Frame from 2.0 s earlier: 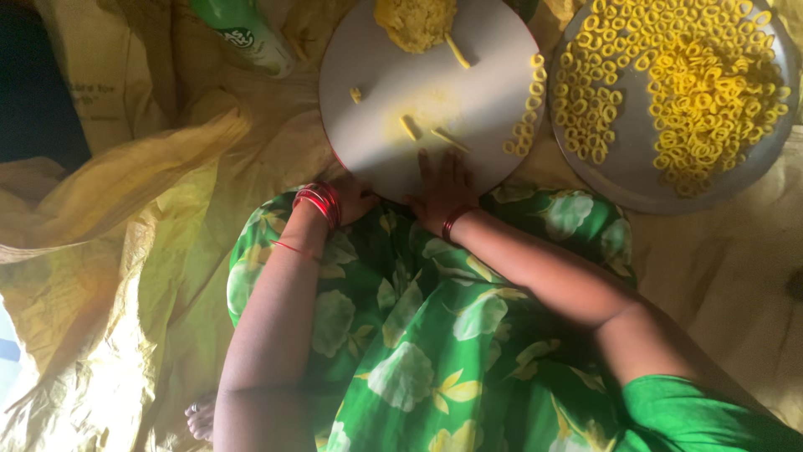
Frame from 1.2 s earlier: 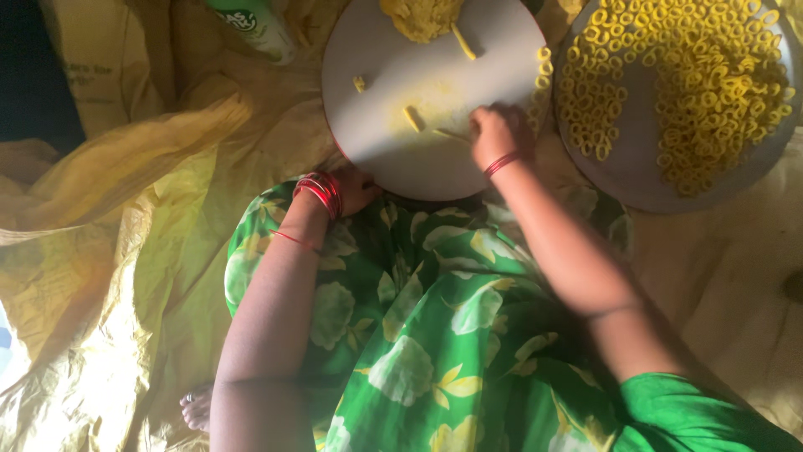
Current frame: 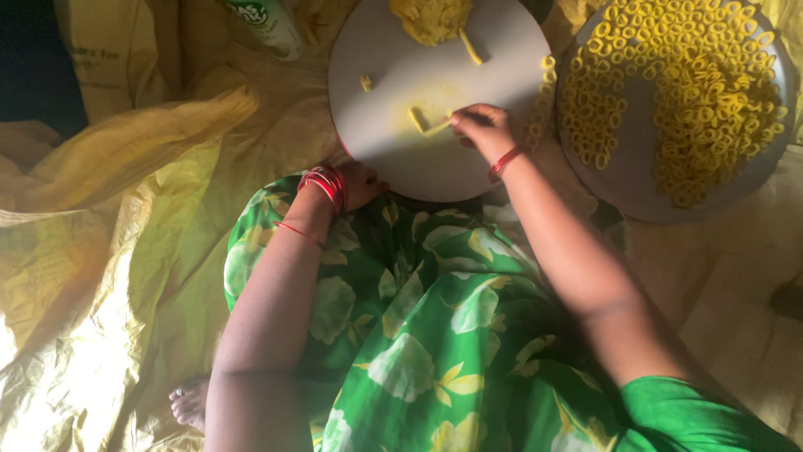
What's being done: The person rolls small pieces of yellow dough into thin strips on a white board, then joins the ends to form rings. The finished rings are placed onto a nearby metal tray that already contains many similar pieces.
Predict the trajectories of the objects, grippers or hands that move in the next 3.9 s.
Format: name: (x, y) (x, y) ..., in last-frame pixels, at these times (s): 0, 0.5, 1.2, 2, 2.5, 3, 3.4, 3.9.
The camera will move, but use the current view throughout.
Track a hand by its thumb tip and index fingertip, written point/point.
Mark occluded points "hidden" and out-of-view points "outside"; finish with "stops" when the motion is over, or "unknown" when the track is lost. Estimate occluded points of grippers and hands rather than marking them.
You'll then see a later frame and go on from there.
thin yellow dough strip: (438, 128) (462, 108) (451, 108) (454, 108) (452, 111) (455, 107) (459, 106) (463, 100)
right hand: (452, 121)/(454, 118) (472, 95)/(477, 90) (457, 100)/(448, 96) (457, 98)/(451, 96) (461, 100)/(447, 106) (461, 109)/(450, 100) (449, 115)/(463, 97) (453, 108)/(466, 94)

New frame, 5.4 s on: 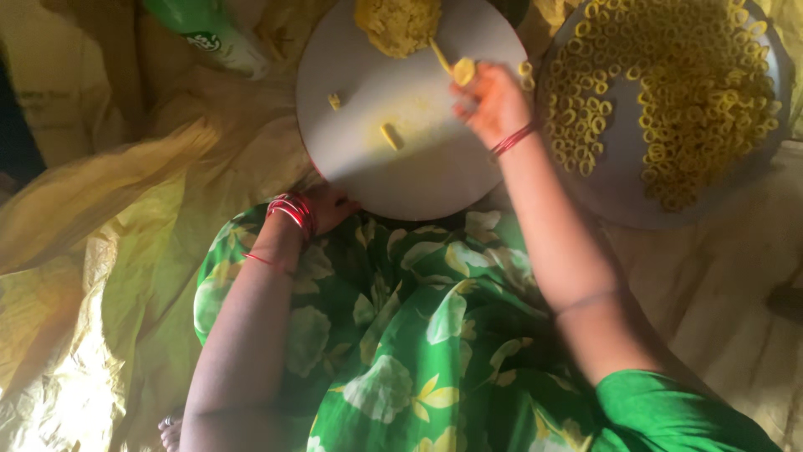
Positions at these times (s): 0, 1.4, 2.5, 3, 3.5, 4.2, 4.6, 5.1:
thin yellow dough strip: (463, 72) hidden hidden hidden (529, 33) (518, 50) (502, 58) (502, 58)
left hand: (359, 207)/(356, 202) (360, 205)/(348, 207) (354, 206)/(348, 207) (353, 207)/(348, 206) (352, 207)/(342, 212) (352, 208)/(350, 206) (348, 211)/(342, 209) (350, 220)/(352, 210)
right hand: (490, 66)/(478, 67) (544, 51)/(541, 32) (557, 21)/(559, 19) (554, 29)/(557, 16) (542, 24)/(545, 20) (515, 61)/(512, 45) (523, 50)/(521, 34) (380, 150)/(387, 145)

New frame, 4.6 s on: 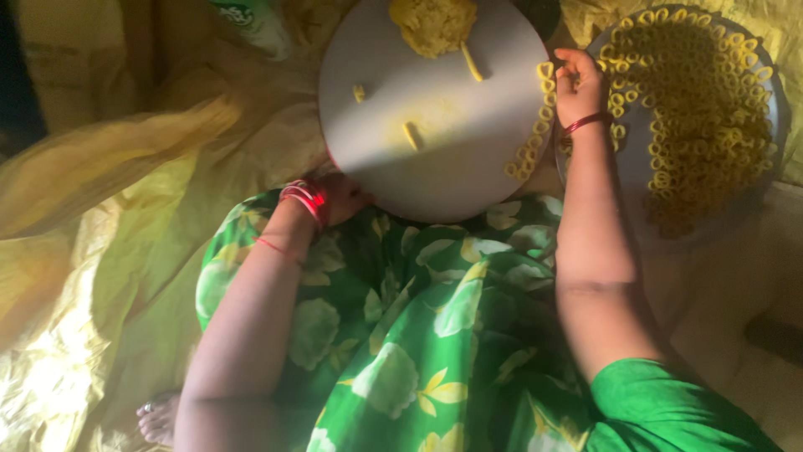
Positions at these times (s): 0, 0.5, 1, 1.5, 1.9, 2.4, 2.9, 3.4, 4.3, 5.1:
short thick yellow dough piece: (412, 136) (411, 133) (423, 128) (436, 123) (446, 118) (448, 104) (424, 86) (420, 69) stops
long yellow dough strip: (470, 62) (470, 62) (470, 62) (449, 115) (439, 126) (438, 119) (438, 119) (441, 116) (439, 131) (441, 131)
right hand: (556, 68)/(557, 53) (409, 145)/(416, 140) (470, 107)/(472, 86) (468, 123)/(472, 106) (450, 139)/(448, 133) (481, 105)/(480, 106) (464, 115)/(446, 94) (441, 121)/(440, 111) (443, 129)/(441, 126) (440, 132)/(443, 127)

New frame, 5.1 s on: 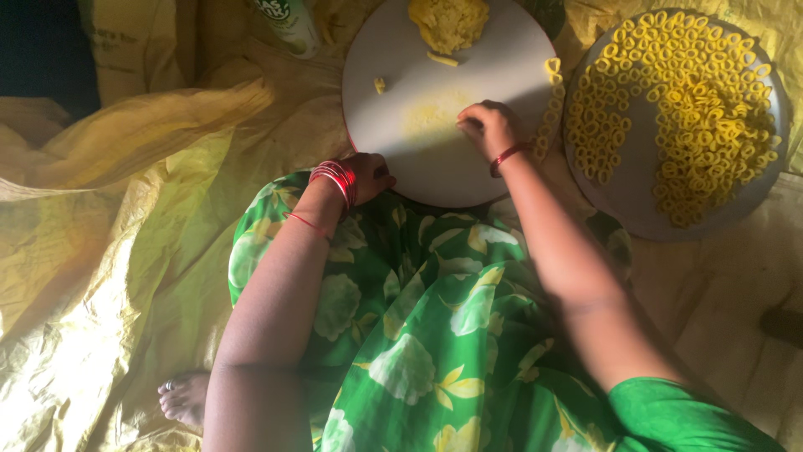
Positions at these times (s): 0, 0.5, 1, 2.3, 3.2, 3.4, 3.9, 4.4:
left hand: (393, 181)/(383, 175) (394, 183)/(384, 176) (394, 191)/(383, 183) (388, 210)/(386, 200) (401, 197)/(393, 189) (398, 197)/(394, 189) (390, 194)/(392, 191) (392, 204)/(393, 191)
right hand: (459, 124)/(462, 119) (465, 134)/(461, 126) (432, 167)/(463, 122) (428, 159)/(456, 122) (413, 163)/(438, 120) (425, 153)/(451, 113) (402, 174)/(426, 130) (393, 184)/(420, 138)

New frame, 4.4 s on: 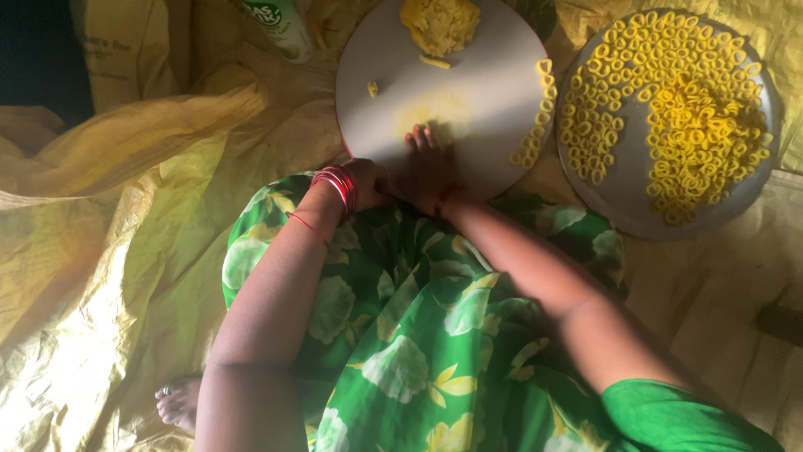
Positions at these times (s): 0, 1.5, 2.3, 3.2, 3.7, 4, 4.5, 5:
long yellow dough strip: hidden (445, 126) (432, 118) (463, 121) (481, 123) (473, 104) (478, 111) (474, 115)
right hand: (389, 183)/(416, 138) (474, 122)/(504, 91) (408, 166)/(428, 125) (430, 155)/(449, 110) (477, 103)/(489, 102) (469, 92)/(475, 91) (485, 93)/(486, 87) (484, 104)/(467, 110)

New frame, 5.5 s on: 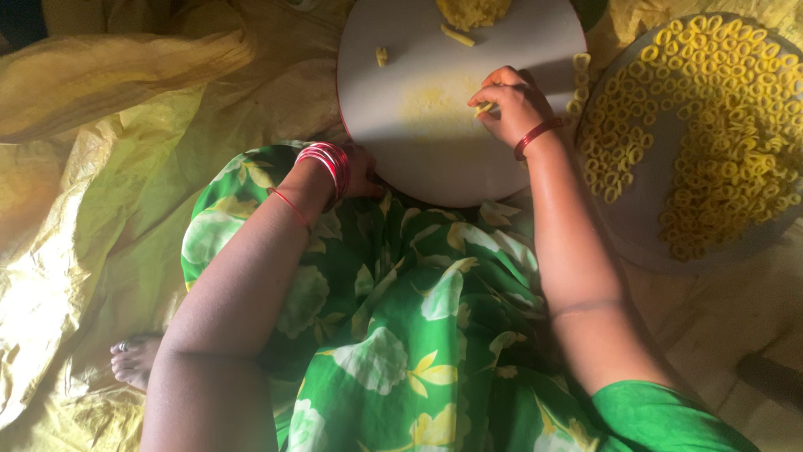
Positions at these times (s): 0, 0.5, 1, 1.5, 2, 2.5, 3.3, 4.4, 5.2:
short thick yellow dough piece: (458, 35) (458, 35) (458, 35) (458, 35) (458, 35) (458, 35) (458, 35) (458, 35) (494, 97)
long yellow dough strip: (484, 108) (483, 105) (486, 100) (488, 105) (497, 86) (502, 87) (599, 54) hidden (597, 52)
left hand: (379, 195)/(372, 178) (379, 196)/(369, 179) (378, 195)/(377, 178) (379, 197)/(376, 181) (378, 197)/(374, 181) (382, 198)/(386, 186) stops
right hand: (481, 119)/(475, 106) (479, 112)/(478, 104) (501, 92)/(501, 88) (486, 106)/(488, 105) (522, 75)/(503, 80) (521, 79)/(502, 81) (600, 78)/(596, 59) (570, 60)/(569, 45) (500, 121)/(489, 99)

